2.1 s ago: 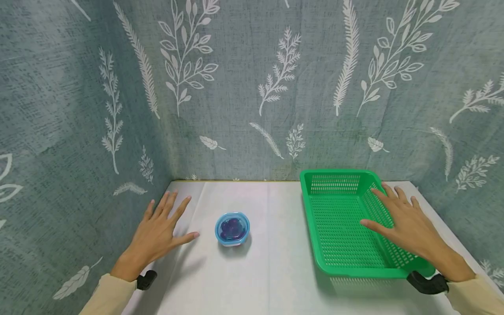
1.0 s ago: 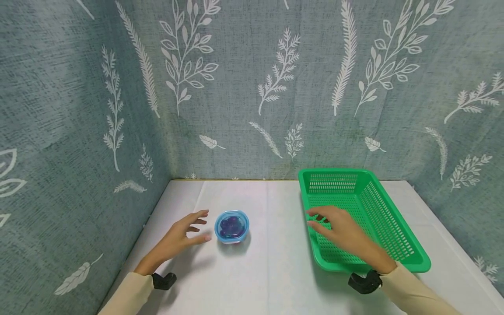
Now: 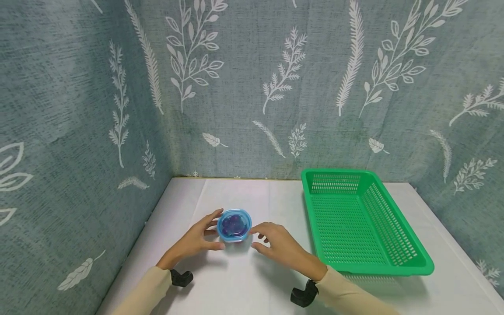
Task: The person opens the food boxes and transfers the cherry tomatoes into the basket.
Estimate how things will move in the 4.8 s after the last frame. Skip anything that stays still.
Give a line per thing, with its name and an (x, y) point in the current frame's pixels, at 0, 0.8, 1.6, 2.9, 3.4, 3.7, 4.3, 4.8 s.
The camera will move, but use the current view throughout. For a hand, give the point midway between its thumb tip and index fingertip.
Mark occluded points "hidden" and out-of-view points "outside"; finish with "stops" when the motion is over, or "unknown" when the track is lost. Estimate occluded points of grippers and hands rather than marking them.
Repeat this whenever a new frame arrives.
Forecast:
right hand: (244, 238) (234, 240) (236, 238) (237, 232) stops

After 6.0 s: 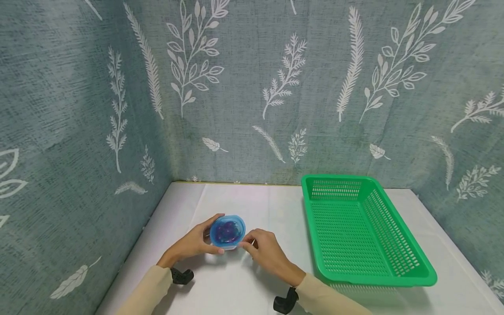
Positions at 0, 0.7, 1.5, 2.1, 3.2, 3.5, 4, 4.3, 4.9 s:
blue plastic lid: (228, 231) (228, 231) (239, 221) (259, 209) (266, 212) stops
right hand: (234, 243) (230, 247) (241, 235) (257, 223) (265, 223) (267, 223) (265, 224) (250, 226) (227, 231)

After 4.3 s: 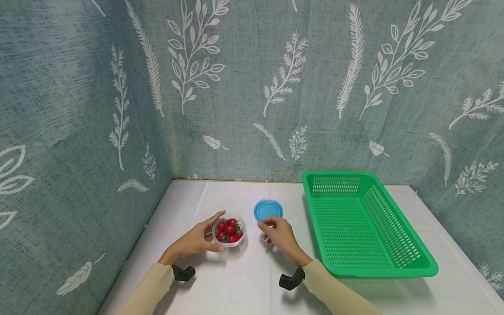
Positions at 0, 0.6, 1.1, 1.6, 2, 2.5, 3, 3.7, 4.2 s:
red cherry tomato: (231, 230) (231, 230) (231, 230) (231, 230) (228, 231) (227, 232) (231, 226) (253, 211) (271, 205)
right hand: (252, 223) (229, 228) (224, 236) (222, 231) (220, 232) (220, 232) (224, 227) (244, 213) (263, 206)

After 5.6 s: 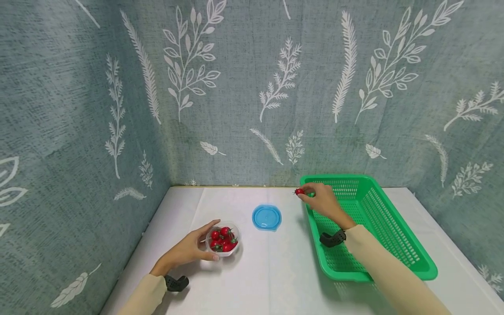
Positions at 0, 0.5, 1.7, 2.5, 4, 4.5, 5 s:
red cherry tomato: (300, 192) (316, 189) (321, 223) stops
right hand: (292, 193) (309, 191) (313, 193) (269, 204) (217, 247) stops

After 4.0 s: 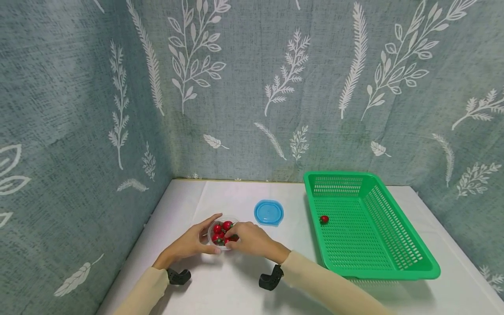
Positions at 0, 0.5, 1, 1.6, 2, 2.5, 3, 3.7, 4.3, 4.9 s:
red cherry tomato: (228, 238) (228, 238) (228, 238) (228, 240) (229, 233) (245, 221) (263, 211) (293, 202) (318, 194) (335, 193)
right hand: (220, 241) (220, 241) (219, 242) (220, 243) (221, 234) (237, 224) (254, 213) (283, 205) (308, 196) (325, 194)

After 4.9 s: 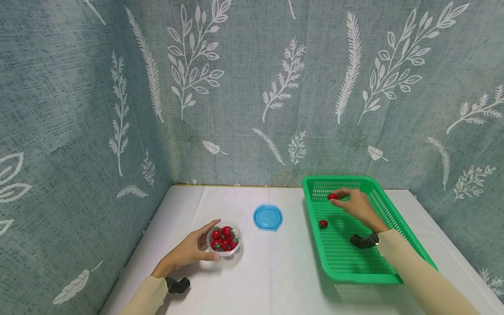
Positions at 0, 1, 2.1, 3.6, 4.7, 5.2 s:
red cherry tomato: (333, 197) (343, 209) hidden (342, 210) stops
right hand: (323, 198) (335, 208) (296, 198) (218, 228) (216, 236) (217, 232)

